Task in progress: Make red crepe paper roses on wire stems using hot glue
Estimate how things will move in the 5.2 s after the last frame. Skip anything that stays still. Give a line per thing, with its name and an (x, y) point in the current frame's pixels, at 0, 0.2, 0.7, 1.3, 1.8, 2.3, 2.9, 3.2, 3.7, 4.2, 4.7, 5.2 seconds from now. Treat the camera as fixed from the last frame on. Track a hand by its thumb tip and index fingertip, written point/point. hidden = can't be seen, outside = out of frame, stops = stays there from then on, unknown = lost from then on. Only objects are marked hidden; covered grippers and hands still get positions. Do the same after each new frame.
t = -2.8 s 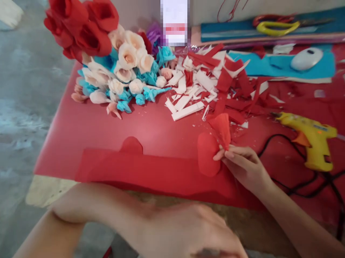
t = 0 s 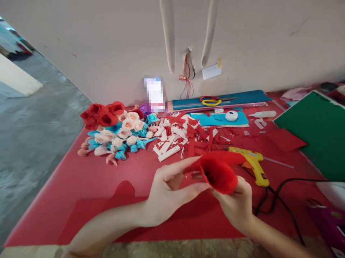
red crepe paper rose on wire stem: (219, 176) (220, 177) (220, 177) (218, 175) (211, 172) (211, 164) (211, 164) (207, 157) (207, 158) (220, 163) (202, 184) (201, 184)
red crepe paper petal: (210, 159) (213, 160) (213, 155) (207, 151) (207, 151) (206, 149) (206, 150) (202, 145) (202, 142) (201, 162) (199, 173) (209, 179)
left hand: (207, 186)/(208, 162) (196, 174)/(203, 160) (195, 172)/(202, 162) (201, 179)/(214, 168) (206, 185)/(213, 164) (206, 179)/(210, 162) (205, 180)/(209, 166) (200, 174)/(204, 166) (201, 169)/(206, 161) (188, 153)/(206, 159) (200, 198)/(214, 172) (201, 190)/(213, 166)
right hand: (204, 180)/(203, 178) (203, 180)/(204, 179) (203, 180)/(204, 175) (204, 180)/(205, 177) (203, 180)/(203, 176) (199, 181)/(194, 175) (199, 182)/(198, 183) (197, 183)/(198, 170) (204, 179)/(201, 159) (223, 181)/(208, 168) (216, 194)/(212, 187) (213, 192)/(212, 186)

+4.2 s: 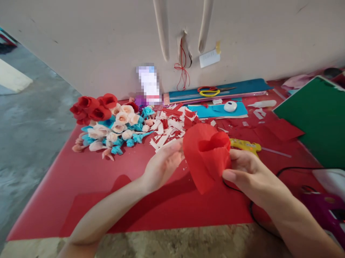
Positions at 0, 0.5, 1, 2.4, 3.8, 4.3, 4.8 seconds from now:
red crepe paper rose on wire stem: (217, 154) (198, 175) (197, 175) (198, 177) (184, 177) (175, 173) (170, 177)
red crepe paper petal: (197, 154) (197, 165) (207, 170) (205, 177) (193, 175) (182, 171) (180, 175)
yellow hot glue gun: (247, 147) (247, 147) (247, 147) (247, 147) (247, 147) (247, 148) (275, 140)
left hand: (183, 145)/(202, 150) (196, 190)/(210, 163) (197, 182)/(210, 157) (198, 182)/(202, 179) (181, 180)/(183, 184) (171, 175)/(173, 180) (162, 182)/(166, 189)
right hand: (219, 172)/(204, 159) (212, 185)/(209, 178) (209, 183)/(209, 177) (210, 187)/(208, 177) (213, 166)/(212, 161) (251, 157)/(253, 157) (269, 160)/(276, 147)

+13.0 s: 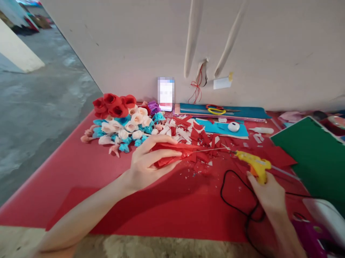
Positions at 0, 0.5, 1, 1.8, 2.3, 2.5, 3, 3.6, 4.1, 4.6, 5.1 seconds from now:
red crepe paper rose on wire stem: (171, 153) (169, 152) (180, 172) (183, 179) (179, 171) (180, 169) (179, 164) (181, 153) (181, 152) (177, 151) (174, 150)
red crepe paper petal: (181, 149) (178, 148) (192, 169) (195, 179) (189, 169) (187, 166) (187, 161) (192, 142) (193, 142) (188, 140) (185, 144)
yellow hot glue gun: (256, 164) (234, 163) stops
left hand: (175, 155)/(181, 153) (176, 155)/(176, 151) (182, 179)/(185, 177) (186, 182)/(184, 186) (180, 179)/(187, 179) (179, 179)/(187, 179) (180, 174)/(190, 170) (186, 172)/(189, 163) (187, 170)/(191, 163) (184, 166)/(183, 158) (185, 171)/(184, 166)
right hand: (248, 172)/(256, 178) (232, 182)/(233, 169) (204, 177)/(199, 160) (198, 187)/(196, 182) (198, 183)/(194, 176) (198, 179)/(195, 173) (194, 173)/(192, 172) (190, 169)/(184, 149) (190, 167)/(183, 153) (186, 175)/(184, 164) (186, 171)/(185, 175)

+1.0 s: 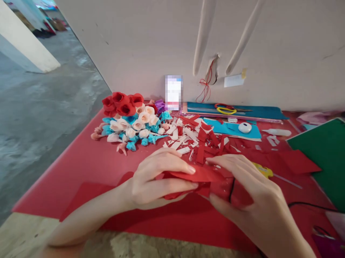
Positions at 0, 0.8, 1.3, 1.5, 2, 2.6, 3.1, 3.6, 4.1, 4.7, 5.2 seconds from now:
red crepe paper rose on wire stem: (189, 177) (192, 184) (188, 175) (188, 173) (188, 167) (190, 156) (190, 154) (186, 154) (182, 152) (178, 159) (175, 160)
red crepe paper petal: (202, 174) (205, 185) (199, 173) (196, 170) (196, 164) (202, 144) (203, 145) (198, 142) (194, 146) (183, 146) (176, 150)
left hand: (191, 185)/(195, 183) (196, 188)/(193, 192) (188, 184)/(196, 185) (187, 184)/(196, 185) (188, 178)/(200, 175) (195, 176)/(198, 168) (196, 175)/(201, 167) (192, 171)/(192, 161) (194, 176)/(193, 171) (196, 176)/(194, 165) (196, 173)/(195, 157)
right hand: (215, 184)/(210, 165) (208, 194)/(206, 188) (207, 189)/(204, 181) (208, 185)/(204, 178) (204, 179)/(201, 177) (200, 174)/(193, 152) (199, 172)/(192, 156) (195, 180)/(193, 168) (195, 175)/(194, 180) (203, 177)/(199, 163) (202, 179)/(195, 164)

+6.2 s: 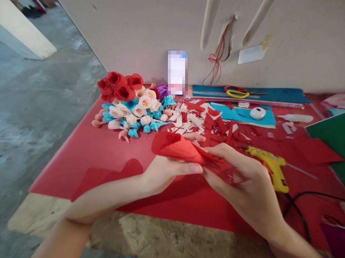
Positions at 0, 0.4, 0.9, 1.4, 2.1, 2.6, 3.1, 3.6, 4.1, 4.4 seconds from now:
red crepe paper rose on wire stem: (178, 148) (179, 147) (178, 149) (188, 157) (194, 169) (190, 148) (193, 157) (193, 158) (194, 156) (196, 157)
left hand: (203, 168)/(202, 153) (200, 166)/(200, 152) (198, 165)/(201, 154) (197, 149)/(204, 143) (203, 178)/(208, 172) (198, 154)/(201, 144) (199, 165)/(208, 151) (199, 166)/(206, 152) (201, 164)/(207, 152) (204, 168)/(209, 152)
right hand: (202, 166)/(200, 154) (203, 165)/(199, 164) (204, 167)/(198, 167) (215, 170)/(206, 158) (211, 178)/(207, 177) (253, 172)/(259, 181) (241, 158)/(240, 163) (229, 159)/(230, 155) (211, 161)/(211, 150) (209, 161)/(208, 152)

